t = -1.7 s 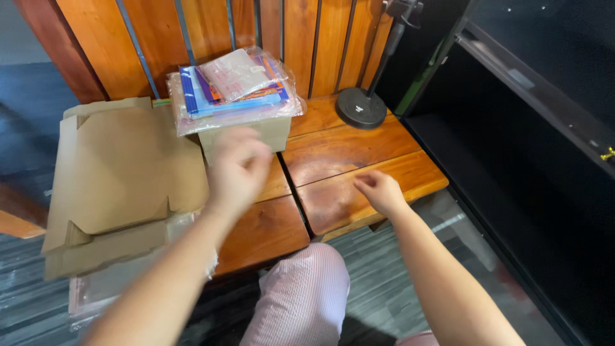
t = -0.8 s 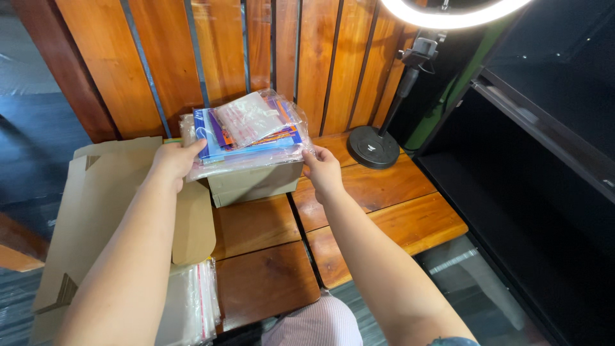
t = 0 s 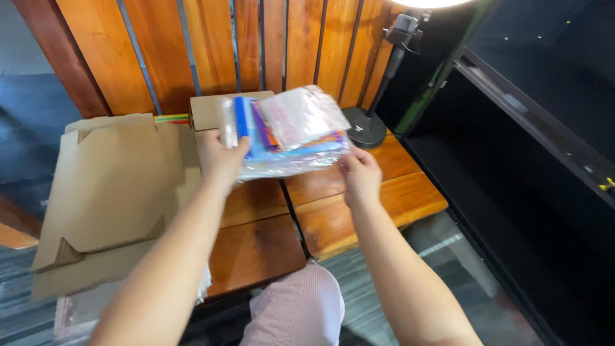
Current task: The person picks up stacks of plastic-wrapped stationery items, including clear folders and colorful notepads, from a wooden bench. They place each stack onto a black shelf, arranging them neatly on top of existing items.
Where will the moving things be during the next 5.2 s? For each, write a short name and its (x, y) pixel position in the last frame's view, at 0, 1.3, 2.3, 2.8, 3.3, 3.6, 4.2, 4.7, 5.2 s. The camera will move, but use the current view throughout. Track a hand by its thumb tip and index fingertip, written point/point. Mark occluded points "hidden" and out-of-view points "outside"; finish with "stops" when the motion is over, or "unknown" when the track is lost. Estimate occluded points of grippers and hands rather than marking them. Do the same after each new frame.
large pack of clear bags with pink seal strips: (285, 144) (353, 214) (353, 217) (360, 212) (353, 211) (349, 209) (350, 211) stops
blue printed plastic pack: (288, 132) (354, 207) (354, 207) (344, 172) (350, 165) stops
orange and purple Halloween bag packs: (296, 128) (360, 205) (362, 207) (338, 169) (325, 158) stops
small pack of clear pinkish bags: (302, 116) (361, 197) (362, 195) (341, 160) (329, 151) stops
left hand: (253, 140)/(235, 137) (319, 217)/(306, 200) (358, 232)/(365, 206) (344, 186)/(343, 166) (324, 182)/(319, 164) (308, 218)/(300, 207) (313, 220)/(299, 218) (310, 211)/(302, 208) (308, 214)/(301, 205)
right hand: (340, 157)/(346, 150) (409, 245)/(418, 239) (391, 250)/(405, 237) (399, 252)/(411, 240) (406, 247)/(421, 238) (404, 238)/(405, 234) (399, 238)/(399, 235) (403, 236)/(404, 232) (388, 237)/(397, 229)

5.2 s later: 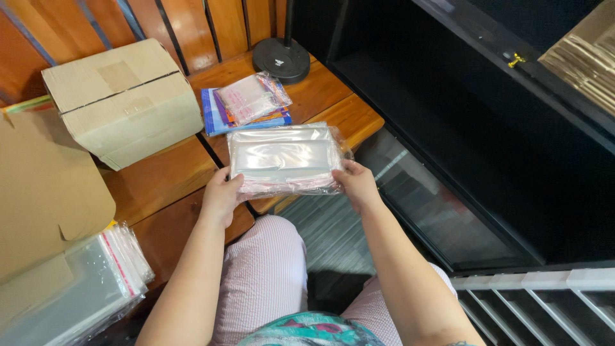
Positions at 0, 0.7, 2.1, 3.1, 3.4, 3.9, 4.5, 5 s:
large pack of clear bags with pink seal strips: (285, 161) (347, 106) outside outside outside outside stops
left hand: (242, 172)/(234, 165) (277, 121)/(269, 102) outside outside outside (444, 144)/(448, 131) (251, 195)/(244, 182) (250, 200)/(231, 185)
right hand: (331, 172)/(339, 161) (441, 135)/(456, 125) outside outside outside outside (406, 166)/(406, 168) (346, 179)/(351, 167)

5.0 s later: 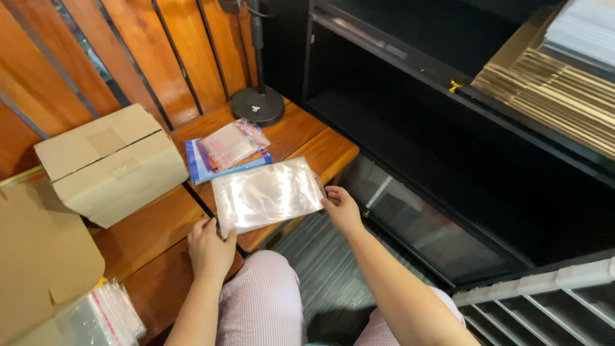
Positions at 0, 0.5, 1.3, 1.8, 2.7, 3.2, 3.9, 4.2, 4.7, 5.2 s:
thin pack of clear plastic sleeves: (267, 195) (270, 194) (283, 197) (283, 198) (282, 201) (294, 204) (404, 87) outside outside outside
left hand: (234, 232)/(215, 220) (237, 225)/(220, 223) (245, 215)/(229, 207) (245, 216)/(230, 209) (243, 217)/(231, 208) (246, 219)/(236, 205) (299, 102)/(295, 79) (413, 11)/outside outside outside
right hand: (322, 201)/(327, 189) (320, 204)/(324, 198) (334, 213)/(339, 198) (332, 210)/(337, 198) (332, 216)/(334, 204) (348, 218)/(345, 202) (524, 134)/(517, 89) outside outside outside

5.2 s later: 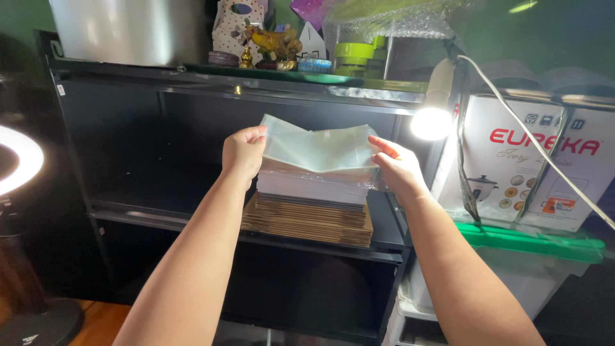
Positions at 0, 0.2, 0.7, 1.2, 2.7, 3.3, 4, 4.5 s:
thin pack of clear plastic sleeves: (317, 149) (319, 151) (318, 154) (322, 163) stops
left hand: (261, 138)/(263, 129) (268, 141)/(268, 134) (272, 150)/(261, 147) (234, 179)/(224, 171) outside outside outside outside
right hand: (373, 162)/(371, 139) (371, 160)/(370, 142) (369, 159)/(369, 160) (396, 182)/(396, 172) outside outside outside outside

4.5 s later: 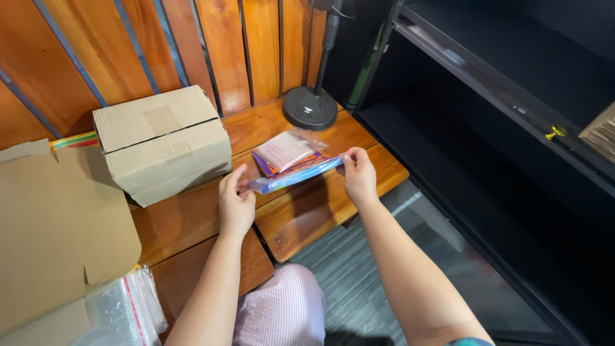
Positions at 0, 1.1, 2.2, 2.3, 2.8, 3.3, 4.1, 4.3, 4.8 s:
blue printed plastic pack: (298, 173) (307, 220) (382, 219) (403, 209) outside outside outside outside outside
orange and purple Halloween bag packs: (289, 161) (301, 181) stops
left hand: (248, 193)/(243, 166) (274, 239)/(258, 212) (337, 244)/(328, 202) (353, 238)/(345, 190) (597, 202)/(600, 100) outside outside outside outside
right hand: (348, 155)/(346, 155) (349, 229)/(363, 212) (463, 265)/(458, 242) (495, 271)/(494, 239) outside outside outside outside outside

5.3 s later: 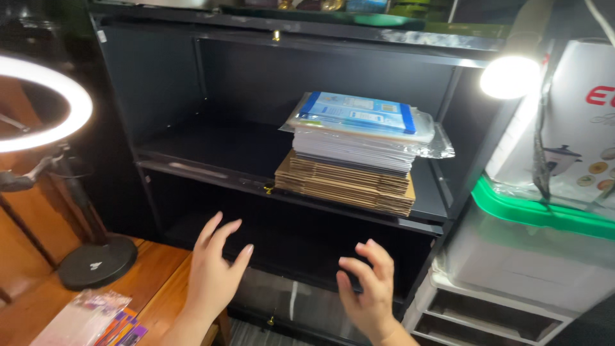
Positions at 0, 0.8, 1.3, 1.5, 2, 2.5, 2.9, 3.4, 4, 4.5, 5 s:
orange and purple Halloween bag packs: (111, 334) (111, 334) (111, 334) (111, 334) outside outside outside outside outside stops
small pack of clear pinkish bags: (82, 321) (82, 321) (80, 324) (79, 323) (104, 331) (135, 338) (78, 326) outside stops
left hand: (248, 250)/(241, 225) outside outside/(51, 328) (101, 345)/(44, 319) outside/(78, 326) outside/(109, 334) outside/(55, 333) outside outside outside outside
right hand: (342, 272)/(342, 263) outside outside outside outside outside outside outside outside/(176, 342) outside/(157, 338) outside/(159, 339)

